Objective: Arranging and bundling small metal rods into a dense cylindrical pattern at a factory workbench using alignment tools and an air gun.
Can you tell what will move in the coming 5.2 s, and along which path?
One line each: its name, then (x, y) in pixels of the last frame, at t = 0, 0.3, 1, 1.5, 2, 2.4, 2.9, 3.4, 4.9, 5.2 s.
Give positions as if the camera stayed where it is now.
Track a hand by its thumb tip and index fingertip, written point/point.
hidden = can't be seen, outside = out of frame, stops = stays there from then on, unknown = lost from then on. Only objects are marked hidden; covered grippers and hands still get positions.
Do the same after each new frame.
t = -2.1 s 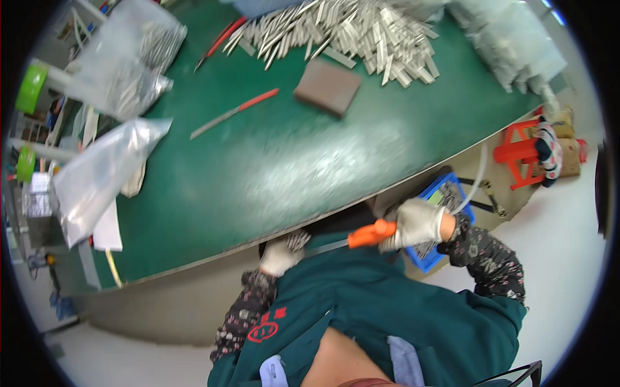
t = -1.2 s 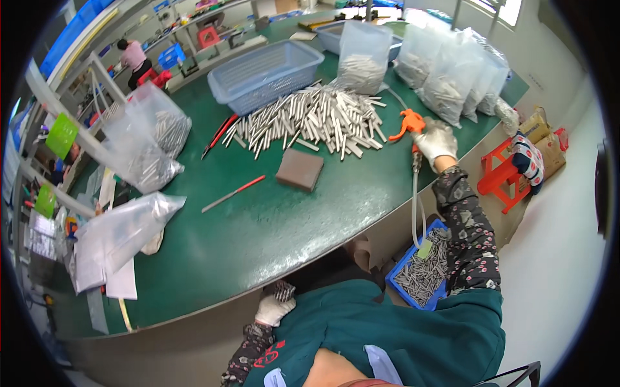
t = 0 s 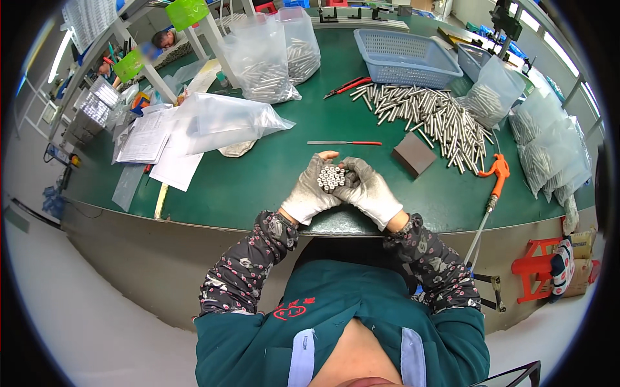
bundle of metal rods: (331, 178) (332, 179) (337, 181) (329, 186) (342, 167) (332, 166) (318, 158) (332, 172) stops
left hand: (348, 201)/(336, 155) (351, 202)/(336, 149) (353, 203)/(339, 149) (348, 216)/(342, 170) (340, 209)/(310, 148) (360, 175)/(329, 136) (317, 151)/(313, 136) (344, 187)/(342, 162) (342, 190)/(340, 165) (343, 193)/(341, 167)
right hand: (332, 190)/(341, 164) (334, 195)/(340, 166) (334, 198)/(343, 168) (313, 194)/(323, 172) (346, 138)/(343, 143) (346, 150)/(335, 149) (351, 145)/(332, 149) (341, 173)/(342, 157) (355, 148)/(353, 138) (349, 146)/(352, 141)

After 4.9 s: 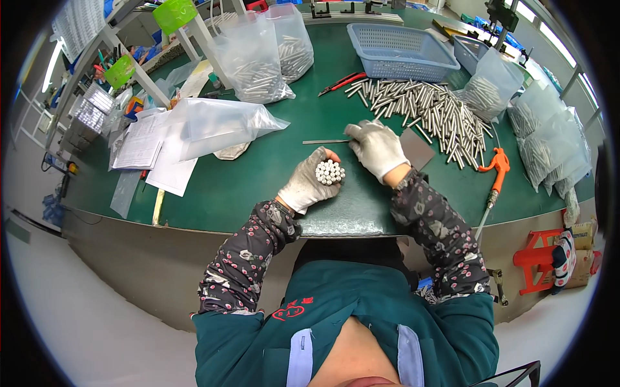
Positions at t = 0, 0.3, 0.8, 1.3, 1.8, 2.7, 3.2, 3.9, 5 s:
red-handled flat file: (339, 141) (336, 143) (361, 150) (344, 174) (349, 154) (344, 160) (359, 142) (339, 163) (341, 164)
left hand: (339, 190)/(336, 164) (340, 193)/(338, 166) (342, 187)/(337, 167) (342, 191)/(338, 166) (342, 193)/(338, 169) (342, 192)/(340, 171) (344, 192)/(341, 167) (342, 191)/(335, 145) (340, 193)/(331, 138)
right hand: (352, 146)/(349, 136) (345, 144)/(348, 138) (370, 148)/(371, 149) (349, 173)/(356, 166) (352, 157)/(363, 147) (347, 160)/(356, 151) (361, 144)/(373, 138) (342, 162)/(348, 154) (344, 163)/(354, 155)

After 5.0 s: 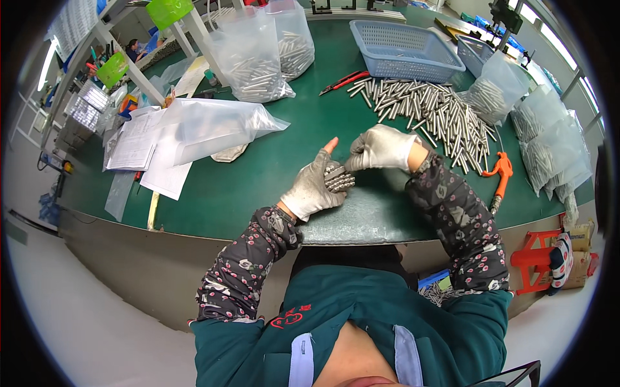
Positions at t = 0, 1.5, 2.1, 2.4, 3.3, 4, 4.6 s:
red-handled flat file: (346, 168) (379, 153) (355, 170) (356, 166) (364, 146) (346, 159) (354, 151)
left hand: (342, 197)/(334, 140) (345, 198)/(353, 156) (343, 200)/(349, 155) (344, 197)/(345, 146) (342, 197)/(338, 138) (344, 199)/(336, 138) (343, 201)/(332, 138)
right hand: (347, 166)/(357, 157) (379, 153)/(389, 146) (364, 162)/(373, 153) (359, 167)/(367, 155) (366, 147)/(374, 138) (349, 161)/(357, 150) (361, 149)/(355, 138)

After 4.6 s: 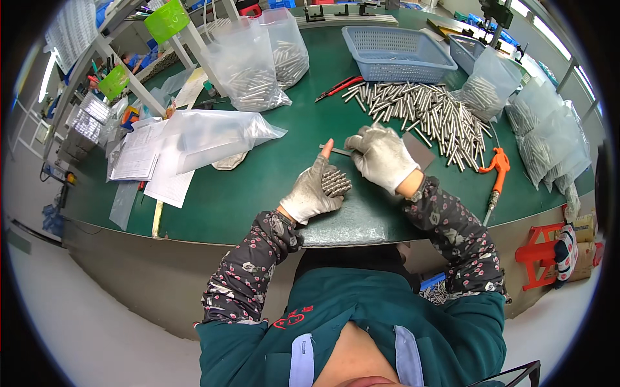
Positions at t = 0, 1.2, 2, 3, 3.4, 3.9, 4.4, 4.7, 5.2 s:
bundle of metal rods: (335, 183) (330, 188) (328, 191) (332, 190) (332, 194) (341, 189) (336, 199) (334, 189) (327, 180)
red-handled flat file: (348, 154) (335, 154) stops
left hand: (342, 204)/(329, 143) (333, 206)/(321, 141) (335, 206)/(315, 141) (339, 204)/(317, 137) (342, 205)/(319, 141) (342, 204)/(340, 162) (337, 216)/(342, 174) (338, 205)/(339, 181) (337, 204)/(326, 167)
right hand: (358, 152)/(351, 141) (332, 180)/(336, 170) (334, 176)/(331, 165) (333, 175)/(338, 170) (336, 179)/(334, 176) (347, 153)/(346, 145) (411, 54)/(412, 47) (346, 191)/(352, 165) (321, 188)/(324, 166)

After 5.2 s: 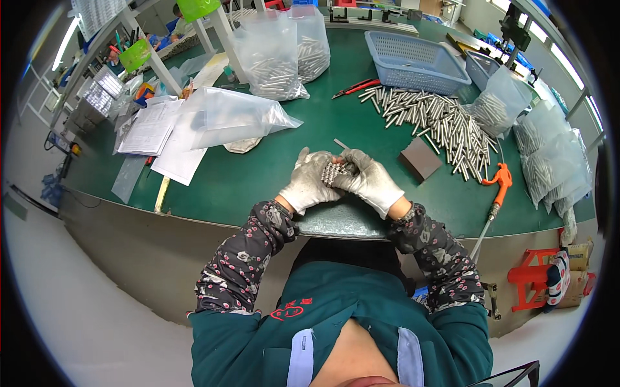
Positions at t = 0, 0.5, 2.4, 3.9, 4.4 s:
brown sanding block: (419, 160) (419, 160) (362, 142) (399, 147) (405, 158)
left hand: (342, 198)/(335, 162) (343, 197)/(332, 139) (342, 193)/(327, 137) (343, 190)/(343, 158) (347, 193)/(343, 166)
right hand: (330, 180)/(334, 160) (328, 182)/(330, 160) (356, 164)/(355, 147) (390, 160)/(396, 138) (343, 183)/(347, 163)

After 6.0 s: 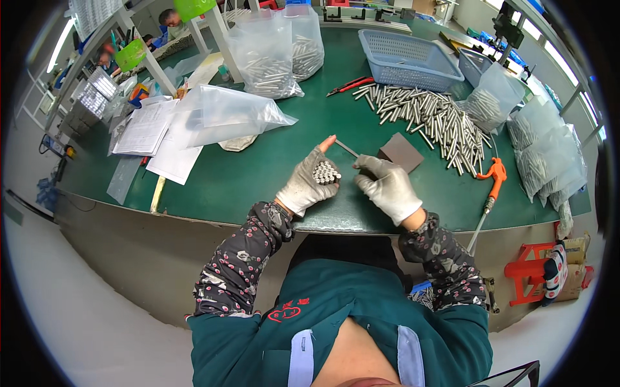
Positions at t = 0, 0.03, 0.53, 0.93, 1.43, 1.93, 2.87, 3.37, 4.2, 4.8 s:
brown sanding block: (401, 154) (401, 154) (401, 154) (397, 151) (384, 139) (379, 135) (371, 137) (368, 130) (333, 158) (375, 135)
left hand: (337, 191)/(331, 138) (337, 191)/(331, 138) (340, 189)/(330, 132) (340, 192)/(333, 136) (340, 192)/(333, 137) (342, 190)/(329, 133) (341, 190)/(323, 132) (342, 193)/(322, 132) (338, 186)/(322, 125) (346, 195)/(329, 133)
right hand: (361, 174)/(359, 160) (354, 179)/(352, 164) (343, 178)/(341, 166) (397, 164)/(409, 135) (379, 144)/(387, 132) (372, 146)/(380, 133) (350, 156)/(357, 143) (352, 152)/(359, 140) (340, 157)/(346, 149) (361, 155)/(366, 144)

